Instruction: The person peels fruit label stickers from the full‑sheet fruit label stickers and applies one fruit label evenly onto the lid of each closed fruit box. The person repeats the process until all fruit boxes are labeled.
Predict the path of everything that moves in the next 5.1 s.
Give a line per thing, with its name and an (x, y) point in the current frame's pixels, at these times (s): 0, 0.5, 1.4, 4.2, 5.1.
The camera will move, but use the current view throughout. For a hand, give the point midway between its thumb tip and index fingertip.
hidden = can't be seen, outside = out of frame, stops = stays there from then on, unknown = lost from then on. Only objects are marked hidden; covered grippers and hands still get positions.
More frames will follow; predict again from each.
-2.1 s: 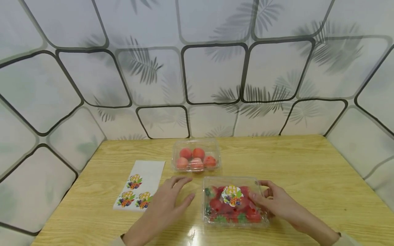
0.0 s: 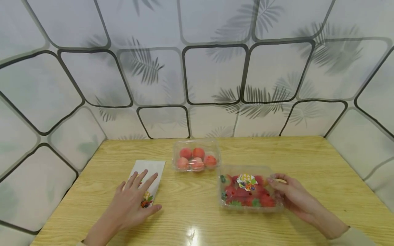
clear plastic box of strawberries: (250, 189) (261, 184) (280, 166) (299, 159) (299, 159)
left hand: (160, 188) (167, 190) (180, 197) (188, 200) (170, 194)
right hand: (267, 178) (278, 174) (301, 160) (320, 145) (286, 147)

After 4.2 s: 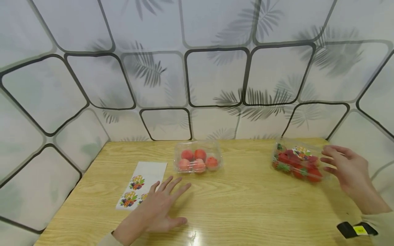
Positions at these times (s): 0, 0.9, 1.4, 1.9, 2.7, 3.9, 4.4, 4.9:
left hand: (189, 201) (172, 194) (162, 189) (152, 186) (137, 188) (131, 190) stops
right hand: (322, 147) (287, 148) (267, 152) (247, 152) (231, 153) (216, 151) (216, 156) (223, 156)

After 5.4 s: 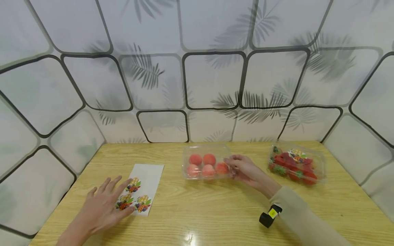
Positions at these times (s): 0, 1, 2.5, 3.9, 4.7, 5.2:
clear plastic box of peaches: (207, 163) (217, 175) (229, 196) (231, 199) stops
left hand: (134, 193) (154, 189) (175, 198) (141, 178) (132, 187) (130, 190)
right hand: (227, 159) (239, 170) (252, 193) (256, 182) (241, 197) (240, 199)

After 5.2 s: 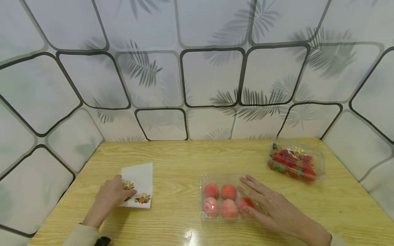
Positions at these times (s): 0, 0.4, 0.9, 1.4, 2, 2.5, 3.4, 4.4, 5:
white sheet of fruit stickers: (135, 187) (137, 193) (144, 184) (151, 183) (161, 176) (178, 188) (193, 200) (192, 201) (200, 205)
round colorful fruit label sticker: (127, 187) (130, 188) (136, 181) (141, 175) (150, 171) (167, 179) (181, 189) (181, 187) (188, 193)
left hand: (129, 189) (129, 184) (133, 178) (139, 175) (148, 169) (164, 177) (176, 185) (180, 184) (187, 192)
right hand: (240, 197) (240, 197) (240, 198) (240, 198) (239, 197) (239, 198) (240, 199) (220, 184) (192, 185)

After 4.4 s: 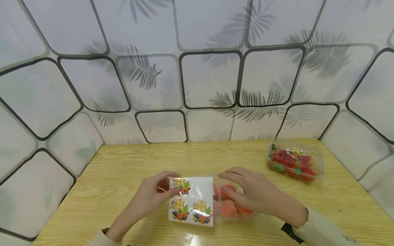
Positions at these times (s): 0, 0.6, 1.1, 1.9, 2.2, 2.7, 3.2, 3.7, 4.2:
white sheet of fruit stickers: (192, 201) (200, 204) (202, 205) (203, 209) (202, 211) (199, 209) (194, 207) stops
round colorful fruit label sticker: (181, 187) (188, 193) (191, 194) (190, 198) (190, 199) (186, 198) (183, 198) (181, 197) (179, 199)
left hand: (180, 184) (187, 192) (188, 188) (182, 188) (181, 189) (179, 186) (177, 185) (175, 184) (173, 182)
right hand: (219, 183) (191, 185) (192, 187) (194, 190) (194, 192) (192, 194) (190, 195) (189, 198) (187, 200)

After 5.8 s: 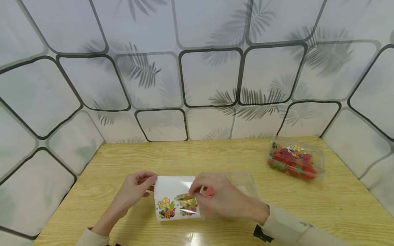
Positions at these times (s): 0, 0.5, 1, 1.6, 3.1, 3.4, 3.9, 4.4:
white sheet of fruit stickers: (177, 197) (164, 190) (158, 180) stops
round colorful fruit label sticker: (184, 199) (204, 189) (218, 186) (228, 187) (227, 191) stops
left hand: (157, 177) (146, 172) (140, 168) (201, 186) (212, 199) stops
right hand: (192, 195) (210, 185) (224, 181) (232, 179) (232, 183) (232, 184) (231, 189) (230, 191)

